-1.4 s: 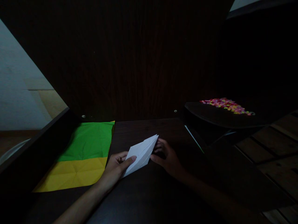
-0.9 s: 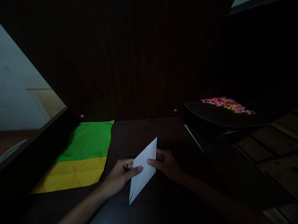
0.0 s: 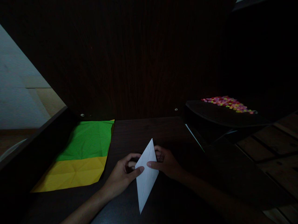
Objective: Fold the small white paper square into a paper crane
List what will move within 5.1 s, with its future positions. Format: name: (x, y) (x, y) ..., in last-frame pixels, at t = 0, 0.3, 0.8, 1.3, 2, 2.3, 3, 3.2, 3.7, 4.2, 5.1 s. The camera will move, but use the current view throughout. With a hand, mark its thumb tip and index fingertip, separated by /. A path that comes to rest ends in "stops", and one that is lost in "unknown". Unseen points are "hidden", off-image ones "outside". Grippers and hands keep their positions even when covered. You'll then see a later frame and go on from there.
folded white origami paper: (147, 172) (149, 168) (148, 167) (146, 165) (144, 160) (145, 160) (144, 160) stops
left hand: (145, 167)/(144, 159) (140, 165)/(141, 154) (144, 176)/(151, 170) (145, 175)/(151, 165) (141, 171)/(148, 161) (141, 173)/(147, 161) (132, 160)/(135, 152) (130, 160)/(137, 154) (133, 159)/(137, 154) stops
right hand: (148, 165)/(149, 155) (149, 162)/(150, 151) (150, 161)/(150, 150) (151, 159)/(150, 159) (150, 159)/(147, 158) (149, 161)/(145, 154) (146, 172)/(143, 156) (147, 173)/(143, 156) stops

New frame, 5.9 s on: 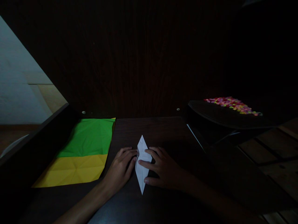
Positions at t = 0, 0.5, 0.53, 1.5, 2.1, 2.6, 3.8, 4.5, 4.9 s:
left hand: (135, 159)/(140, 154) (136, 160)/(141, 154) (137, 161)/(141, 154) (139, 167)/(143, 155) (139, 171)/(143, 156) (140, 167)/(144, 161) (139, 170)/(147, 163) (138, 167)/(145, 159) (139, 168)/(147, 159)
right hand: (145, 183)/(138, 162) (146, 184)/(138, 163) (146, 184)/(138, 163) (147, 181)/(141, 160) (146, 178)/(141, 160) (146, 174)/(141, 159) (148, 167)/(144, 160) (152, 158)/(149, 154) (153, 158)/(150, 155)

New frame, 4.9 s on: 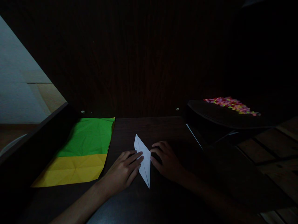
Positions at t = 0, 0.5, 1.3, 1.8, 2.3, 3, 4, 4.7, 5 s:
right hand: (153, 157)/(150, 154) (152, 157)/(149, 153) (151, 159)/(147, 153) (147, 165)/(142, 156) (149, 164)/(142, 159) (150, 161)/(142, 154) (150, 167)/(144, 150) (148, 163)/(143, 157) (148, 163)/(143, 161)

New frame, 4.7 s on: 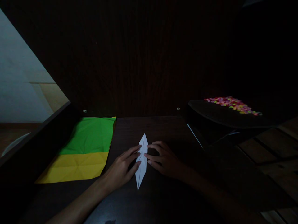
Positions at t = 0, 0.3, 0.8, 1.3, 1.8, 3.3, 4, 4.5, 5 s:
folded white origami paper: (142, 159) (142, 160) (141, 162) (141, 164) (140, 156) (146, 168) (146, 173) (146, 180) (150, 180)
left hand: (139, 162)/(144, 154) (138, 160)/(143, 155) (140, 160)/(145, 159) (139, 159)/(141, 149) (137, 153)/(134, 146) (146, 168)/(143, 173) (148, 173)/(148, 178) (149, 181)/(152, 183) (152, 184)/(150, 188)
right hand: (149, 162)/(144, 156) (149, 162)/(144, 159) (147, 163)/(146, 166) (146, 166)/(145, 166) (145, 159)/(146, 161) (148, 167)/(151, 172) (147, 170)/(154, 178) (148, 165)/(154, 178) (148, 164)/(157, 178)

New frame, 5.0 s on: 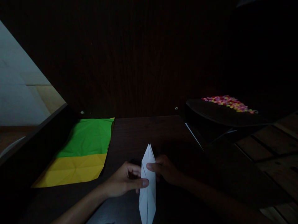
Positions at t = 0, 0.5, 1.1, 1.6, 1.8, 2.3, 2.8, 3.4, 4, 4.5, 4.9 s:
folded white origami paper: (148, 180) (148, 179) (142, 171) (144, 164) (144, 166) (143, 164) stops
left hand: (150, 185)/(149, 190) (149, 185)/(147, 190) (146, 170)/(145, 174) (143, 162)/(143, 169) (144, 164)/(141, 172) (143, 163)/(141, 169) (142, 161)/(142, 165) (142, 160)/(142, 161) (141, 160)/(137, 151) (142, 161)/(139, 158) (142, 161)/(139, 159)
right hand: (146, 165)/(156, 179) (146, 162)/(155, 177) (145, 169)/(152, 175) (147, 162)/(153, 169) (146, 164)/(153, 170) (145, 163)/(149, 164) (146, 161)/(150, 152) (146, 162)/(151, 158) (147, 160)/(150, 153) (147, 160)/(151, 156) (147, 159)/(149, 156)

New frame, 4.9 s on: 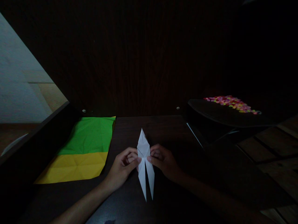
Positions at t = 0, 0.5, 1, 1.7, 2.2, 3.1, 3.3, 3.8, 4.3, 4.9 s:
folded white origami paper: (144, 161) (145, 161) (144, 163) (145, 164) (145, 165) (144, 167) (145, 167) (145, 165) stops
left hand: (143, 160)/(140, 158) (143, 159)/(140, 155) (143, 159)/(145, 156) (143, 161)/(143, 145) (142, 161)/(145, 154) (141, 158)/(137, 153) (141, 158)/(142, 157) (142, 160)/(141, 154) (143, 159)/(137, 158) (145, 161)/(139, 164)
right hand: (148, 158)/(150, 155) (148, 159)/(147, 156) (147, 160)/(149, 164) (148, 159)/(144, 149) (147, 160)/(142, 156) (148, 159)/(150, 158) (149, 159)/(148, 158) (148, 160)/(149, 156) (148, 160)/(151, 154) (148, 160)/(152, 157)

